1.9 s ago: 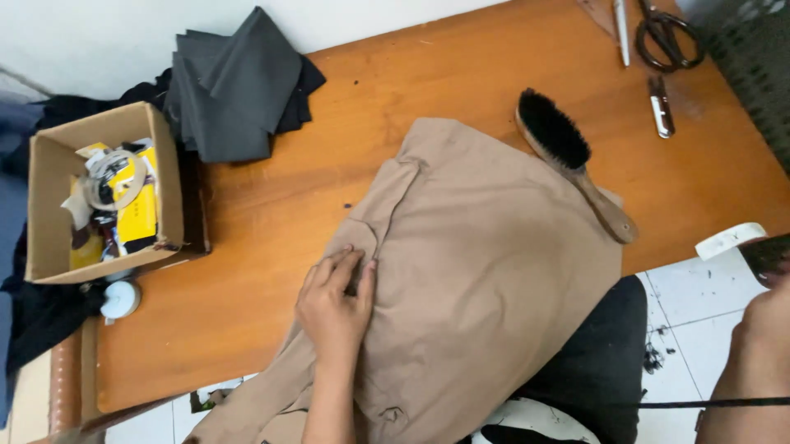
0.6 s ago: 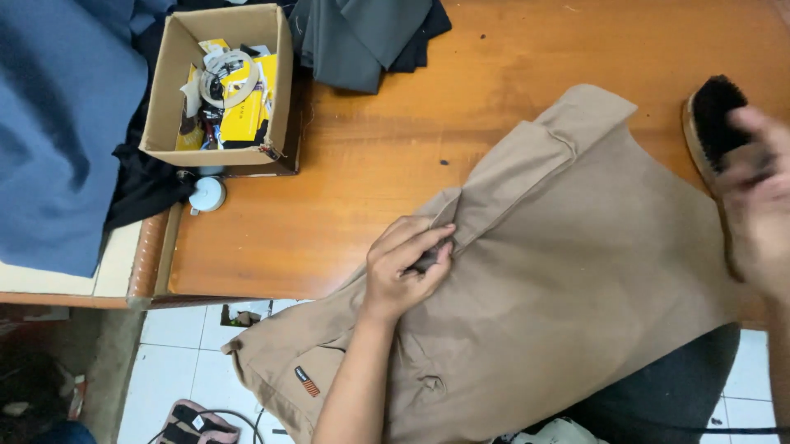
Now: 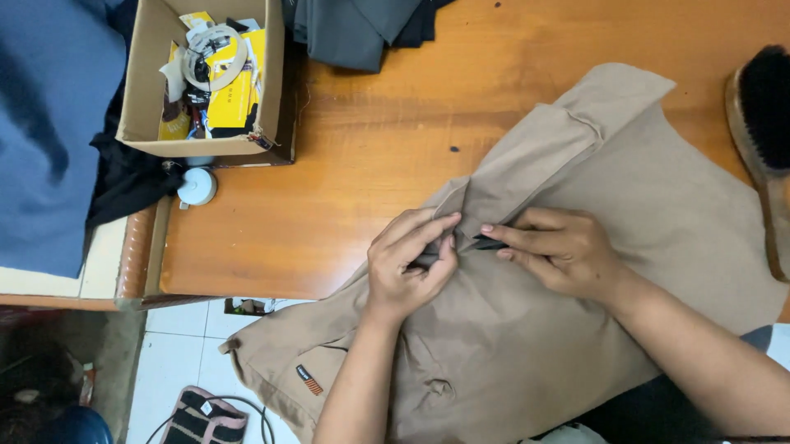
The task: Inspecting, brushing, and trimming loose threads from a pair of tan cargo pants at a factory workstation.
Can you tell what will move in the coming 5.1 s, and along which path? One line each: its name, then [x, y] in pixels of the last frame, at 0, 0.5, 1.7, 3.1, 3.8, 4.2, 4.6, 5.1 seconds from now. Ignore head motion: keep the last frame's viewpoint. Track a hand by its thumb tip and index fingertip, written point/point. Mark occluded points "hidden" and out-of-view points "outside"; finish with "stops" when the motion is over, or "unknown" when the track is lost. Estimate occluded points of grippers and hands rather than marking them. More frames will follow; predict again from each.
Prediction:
tan cargo pants: [518, 290] [517, 291] [533, 293] [604, 200] [618, 194] [616, 198] stops
black thread snips: [496, 242] [494, 241] [654, 192] [747, 46] [712, 76] [674, 93] [668, 101] [668, 105]
left hand: [449, 232]/[459, 219] [448, 236]/[457, 221] [458, 242]/[475, 215] [620, 108]/[636, 96] [624, 91]/[621, 92] [628, 99]/[622, 59] [629, 102]/[632, 64] [627, 111]/[642, 67]
right hand: [502, 249]/[484, 234] [494, 249]/[477, 240] [639, 194]/[638, 161] [651, 87]/[721, 83] [748, 31]/[705, 86] [696, 45]/[707, 104] [688, 50]/[698, 104] [686, 53]/[702, 106]

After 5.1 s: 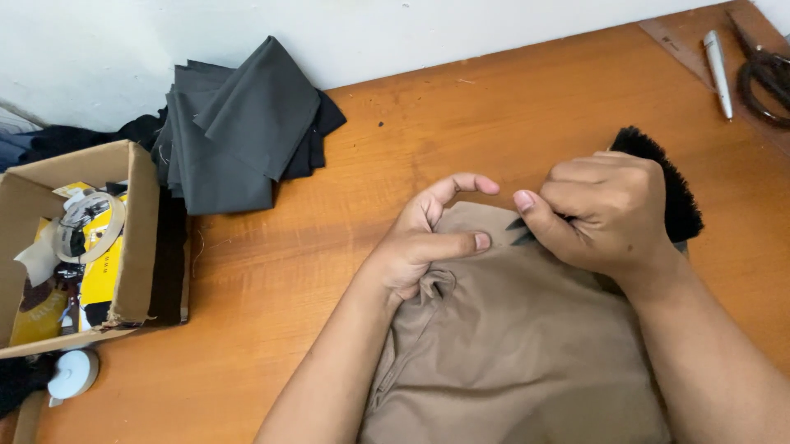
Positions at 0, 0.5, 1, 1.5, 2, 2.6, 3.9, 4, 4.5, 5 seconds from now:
tan cargo pants: [506, 339] [504, 341] [507, 336] [505, 337] [503, 335] [499, 335] [498, 338] [497, 340] [495, 339] [496, 374]
black thread snips: [526, 231] [524, 231] [515, 224] [507, 213] [503, 209] [500, 209] [545, 165] [535, 187] [563, 159] [531, 175]
left hand: [490, 240]/[495, 192] [489, 240]/[496, 194] [490, 227]/[482, 185] [485, 217]/[477, 173] [477, 212]/[469, 157] [466, 202]/[465, 156] [482, 211]/[476, 150] [454, 196]/[462, 149] [416, 198]/[420, 167] [432, 278]/[427, 233]
right hand: [523, 183]/[561, 224] [523, 185]/[564, 227] [519, 177]/[565, 226] [514, 180]/[561, 225] [516, 171]/[561, 222] [517, 168]/[560, 220] [544, 178]/[547, 201] [493, 221]/[535, 203] [514, 173]/[564, 188] [494, 181]/[531, 200]

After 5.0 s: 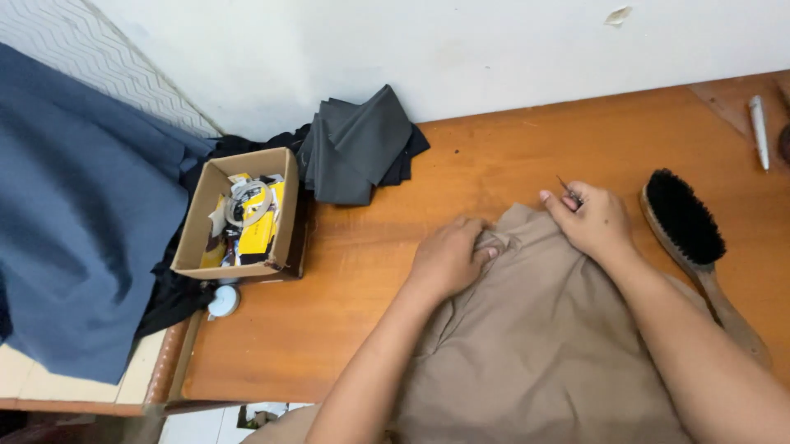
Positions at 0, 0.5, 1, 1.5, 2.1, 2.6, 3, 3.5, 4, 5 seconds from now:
tan cargo pants: [531, 345] [508, 390] [490, 416] [493, 412] [487, 403] [476, 407] [482, 405] [485, 408] [507, 411] [482, 414]
black thread snips: [573, 195] [599, 257] outside [609, 438] outside outside outside outside outside [709, 379]
left hand: [487, 262]/[486, 230] outside [518, 427]/[500, 391] [493, 408]/[481, 386] [506, 414]/[486, 385] [496, 402]/[505, 408] [457, 392]/[465, 408] [462, 407]/[467, 394] [408, 382]/[406, 360] [382, 380]/[401, 357]
right hand: [543, 197]/[572, 214] [552, 298]/[601, 285] [523, 441]/outside [566, 415]/outside [533, 412]/outside [559, 425]/outside outside [739, 413]/outside outside/[782, 402] [656, 374]/[665, 388]

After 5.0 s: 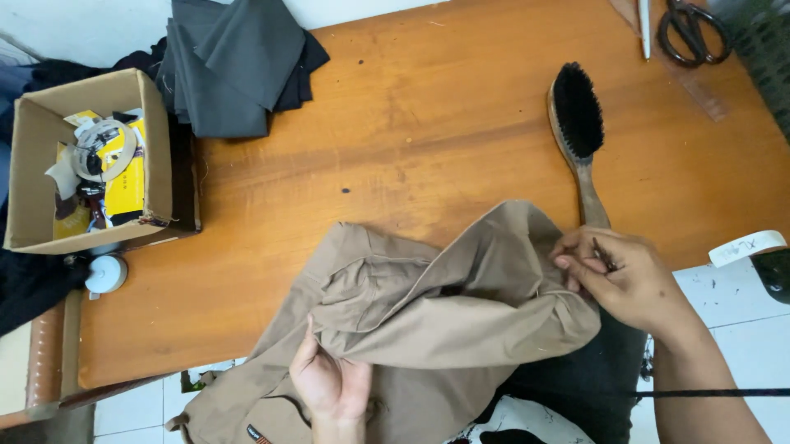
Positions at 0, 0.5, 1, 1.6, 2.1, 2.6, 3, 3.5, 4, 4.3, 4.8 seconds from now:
tan cargo pants: [413, 327] [413, 328] [411, 332] [414, 331] [414, 329] [418, 333] [416, 345] [415, 346] [423, 351] [424, 345] [398, 352]
black thread snips: [602, 255] [586, 285] [591, 282] [719, 258] [620, 274] [751, 248] [532, 215] [541, 197] [560, 140] [566, 147] [470, 361]
left hand: [312, 317]/[328, 291] [313, 317]/[326, 289] [311, 316]/[326, 289] [309, 315]/[325, 288] [311, 315]/[325, 287] [321, 334]/[332, 302] [326, 331]/[333, 317] [322, 328]/[326, 321] [340, 351]/[343, 364] [381, 372]/[389, 330] [425, 387]/[398, 311]
right hand: [561, 260]/[568, 271] [544, 293]/[589, 293] [546, 298]/[597, 288] [654, 253]/[695, 278] [571, 279]/[627, 285] [714, 239]/[739, 195] [506, 213]/[521, 229] [508, 216]/[542, 224] [519, 190]/[560, 172] [516, 161]/[543, 153] [472, 371]/[461, 343]

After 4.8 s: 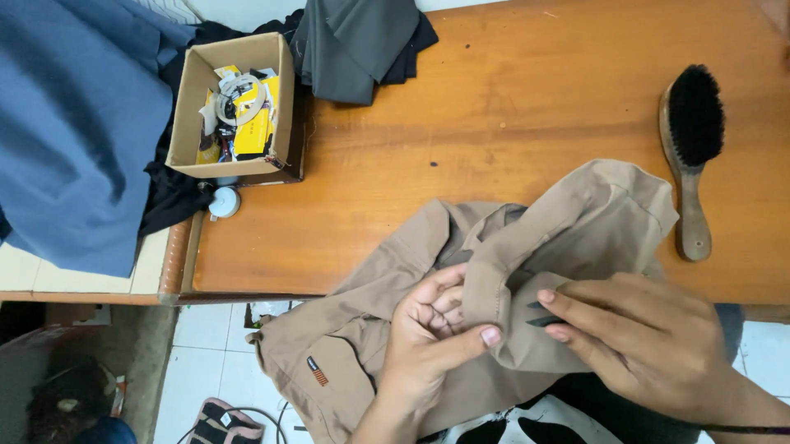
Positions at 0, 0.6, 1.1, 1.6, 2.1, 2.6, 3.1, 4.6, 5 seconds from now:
tan cargo pants: [475, 302] [477, 301] [479, 301] [481, 303] [481, 302] [488, 300] [477, 277] [470, 272] [481, 273]
black thread snips: [548, 317] [526, 318] [530, 315] [531, 314] [583, 332] [600, 318] hidden [677, 318] [621, 362]
left hand: [498, 335]/[479, 269] [514, 341]/[487, 274] [514, 339]/[487, 272] [517, 337]/[487, 274] [520, 339]/[495, 269] [515, 329]/[497, 261] [416, 252]/[376, 198] [489, 281]/[468, 249] [507, 295]/[508, 283]
right hand: [548, 327]/[543, 299] [535, 329]/[529, 309] [537, 327]/[530, 307] [540, 323]/[532, 310] [548, 338]/[535, 296] [565, 319]/[564, 328] outside [630, 305]/[627, 297] [572, 330]/[574, 321]

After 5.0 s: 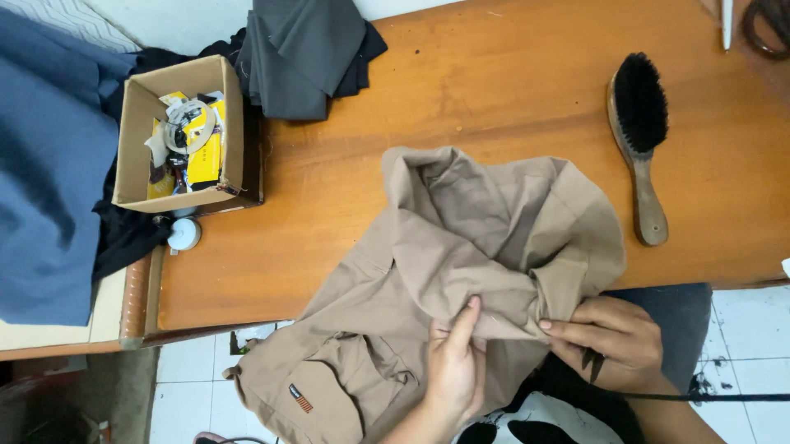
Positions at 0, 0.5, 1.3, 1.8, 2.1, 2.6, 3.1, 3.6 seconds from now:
black thread snips: [592, 361] [585, 373] [666, 300] [614, 349] [608, 344] [584, 337] [585, 371] [586, 364]
left hand: [479, 303]/[479, 290] [473, 312]/[489, 285] [462, 316]/[467, 317] [495, 337]/[480, 286] [507, 340]/[484, 293] [450, 342]/[428, 287] [432, 360]/[430, 364] [455, 333]/[466, 299]
right hand: [544, 334]/[544, 324] [524, 344]/[532, 319] [638, 274]/[613, 292] [548, 341]/[560, 305] [551, 326]/[551, 307] [528, 331]/[552, 290] [553, 316]/[557, 317] [529, 362]/[547, 340]

